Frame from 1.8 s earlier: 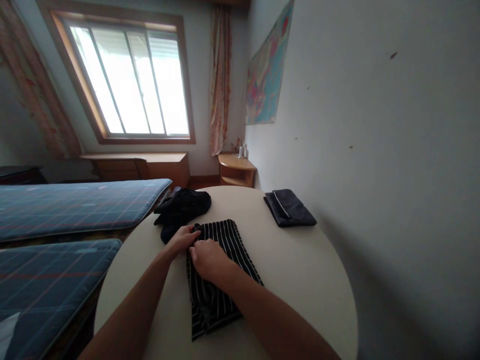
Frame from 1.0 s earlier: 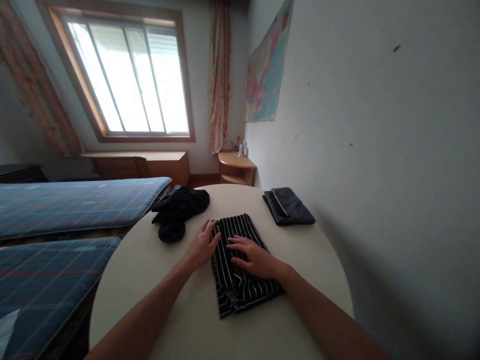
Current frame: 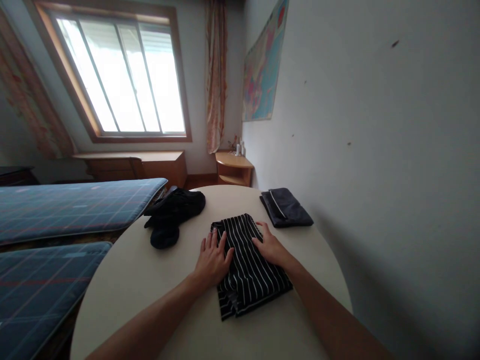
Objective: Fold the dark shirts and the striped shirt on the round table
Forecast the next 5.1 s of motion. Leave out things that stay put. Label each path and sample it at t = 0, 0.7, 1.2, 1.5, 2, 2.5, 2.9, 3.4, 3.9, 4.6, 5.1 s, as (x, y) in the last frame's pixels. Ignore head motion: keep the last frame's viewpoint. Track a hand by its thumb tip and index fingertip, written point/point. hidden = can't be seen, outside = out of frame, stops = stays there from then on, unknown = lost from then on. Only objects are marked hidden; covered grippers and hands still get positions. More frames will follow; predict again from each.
black and white striped shirt: (248, 265) (259, 220) (266, 194) (281, 194) (283, 202) (281, 202) (289, 203) stops
black polo shirt: (179, 205) (179, 205) (179, 205) (179, 205) (179, 205) (179, 205) (179, 205) (179, 205) (196, 218) (203, 223) (201, 221)
left hand: (232, 249)/(225, 232) (224, 239)/(225, 228) (225, 239)/(225, 229) (225, 239)/(225, 229) (225, 239)/(226, 229) (224, 239)/(226, 229) (212, 230)/(211, 218) (187, 224)/(180, 212) (221, 244)/(233, 237) (203, 227)/(198, 210) (231, 255)/(244, 254)
right hand: (255, 237)/(254, 227) (265, 205)/(257, 199) (265, 181)/(258, 176) (283, 179)/(278, 174) (288, 190)/(288, 190) (280, 192)/(280, 193) (250, 212)/(248, 210) (246, 230)/(244, 226) (245, 233)/(244, 213) (234, 245)/(229, 235) (236, 253)/(229, 235)

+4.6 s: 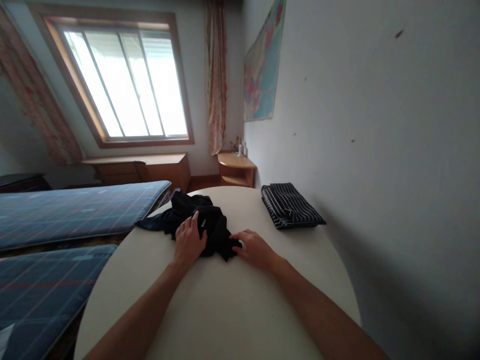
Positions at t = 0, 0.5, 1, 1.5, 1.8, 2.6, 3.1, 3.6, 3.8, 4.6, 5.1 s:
black polo shirt: (204, 225) (202, 224) (232, 220) (243, 220) (238, 227) (236, 229) (233, 228) (237, 242) (240, 247) (234, 236) (231, 238)
navy blue shirt: (155, 222) (155, 222) (155, 222) (173, 221) (174, 220) (164, 205) (168, 228) (159, 224) stops
left hand: (203, 229)/(199, 212) (231, 259)/(245, 257) (212, 236)/(197, 210) (171, 234)/(176, 222) (177, 233)/(172, 224) (148, 201)/(136, 184) (188, 232)/(182, 220) (183, 220)/(179, 212) (226, 247)/(223, 233) (202, 226)/(203, 224) (215, 246)/(217, 238)
right hand: (235, 248)/(229, 237) (237, 256)/(230, 237) (275, 213)/(279, 206) (287, 210)/(295, 200) (263, 224)/(263, 207) (256, 230)/(256, 211) (252, 242)/(253, 218) (247, 240)/(251, 232) (255, 216)/(256, 217) (264, 222)/(262, 211) (255, 242)/(254, 218)

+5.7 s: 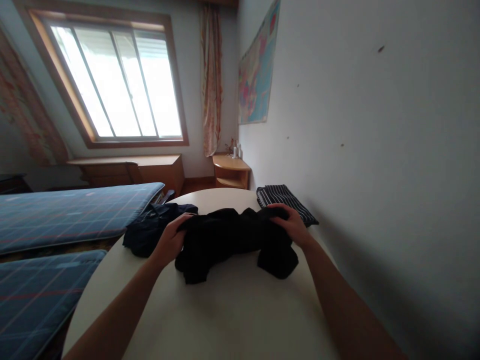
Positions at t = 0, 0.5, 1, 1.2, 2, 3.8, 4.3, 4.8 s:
black polo shirt: (234, 236) (224, 225) (224, 226) (223, 227) (224, 229) (226, 235) (230, 235) (231, 231)
left hand: (187, 227)/(198, 220) (195, 206)/(193, 199) (202, 234)/(195, 228) (197, 239)/(196, 235) (192, 235)/(196, 217) (153, 221)/(154, 215) (185, 245)/(173, 223) (182, 231)/(177, 212)
right hand: (269, 217)/(267, 208) (252, 208)/(252, 191) (245, 242)/(242, 236) (248, 233)/(245, 232) (252, 227)/(257, 211) (298, 212)/(298, 212) (296, 220)/(291, 213) (296, 219)/(292, 214)

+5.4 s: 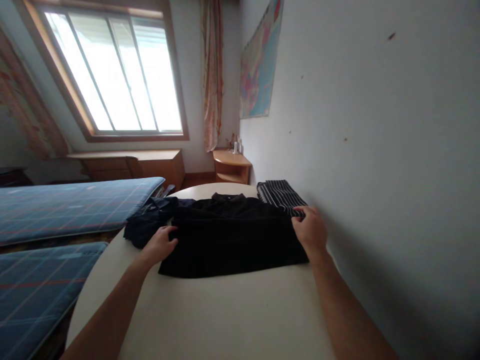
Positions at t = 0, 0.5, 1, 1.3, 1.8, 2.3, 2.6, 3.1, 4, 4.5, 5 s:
black polo shirt: (231, 238) (231, 237) (226, 260) (227, 262) (227, 276) (228, 261) (227, 256) (220, 243) (220, 264) (220, 264) (216, 260)
left hand: (177, 237)/(178, 228) (212, 252)/(212, 251) (206, 295)/(206, 291) (210, 283)/(223, 257) (208, 268)/(215, 257) (198, 202)/(197, 198) (197, 201)/(196, 197) (184, 176)/(185, 176) (212, 225)/(213, 220) (194, 218)/(192, 208) (177, 196)/(178, 192)
right hand: (298, 216)/(295, 208) (251, 256)/(247, 251) (250, 308)/(237, 278) (246, 292)/(233, 252) (256, 322)/(235, 271) (252, 206)/(249, 203) (254, 208)/(252, 204) (245, 188)/(242, 182) (231, 219)/(235, 208) (229, 229)/(230, 222) (231, 225)/(233, 217)

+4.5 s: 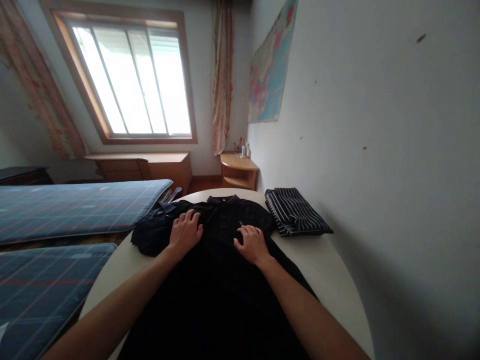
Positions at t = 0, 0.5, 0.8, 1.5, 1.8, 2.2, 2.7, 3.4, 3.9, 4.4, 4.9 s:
black polo shirt: (223, 278) (221, 272) (220, 269) (221, 279) (221, 279) (221, 279) (221, 279) (223, 272) (223, 271) stops
left hand: (201, 226)/(199, 216) (184, 202)/(185, 198) (173, 191)/(177, 191) (217, 238)/(216, 228) (203, 240)/(207, 230) (200, 263)/(201, 244) (220, 233)/(221, 222) (227, 231)/(227, 225) (231, 239)/(232, 227) (225, 234)/(224, 223) (226, 234)/(225, 223)
right hand: (235, 239)/(237, 231) (238, 235)/(239, 226) (230, 236)/(233, 226) (218, 249)/(220, 235) (225, 241)/(227, 230) (227, 244)/(229, 229) (220, 251)/(222, 235) (263, 215)/(257, 212) (260, 206)/(255, 204) (237, 226)/(233, 217) (248, 204)/(252, 202)

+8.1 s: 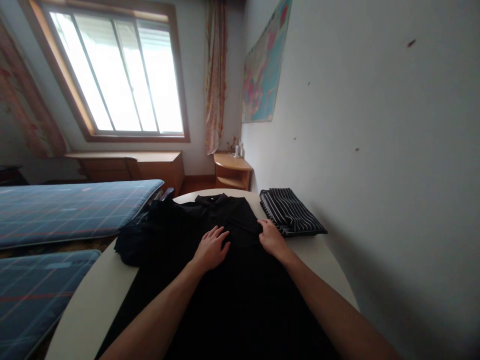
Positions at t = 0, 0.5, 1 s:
right hand: (263, 233)/(256, 220) (250, 221)/(242, 213) (233, 244)/(231, 234)

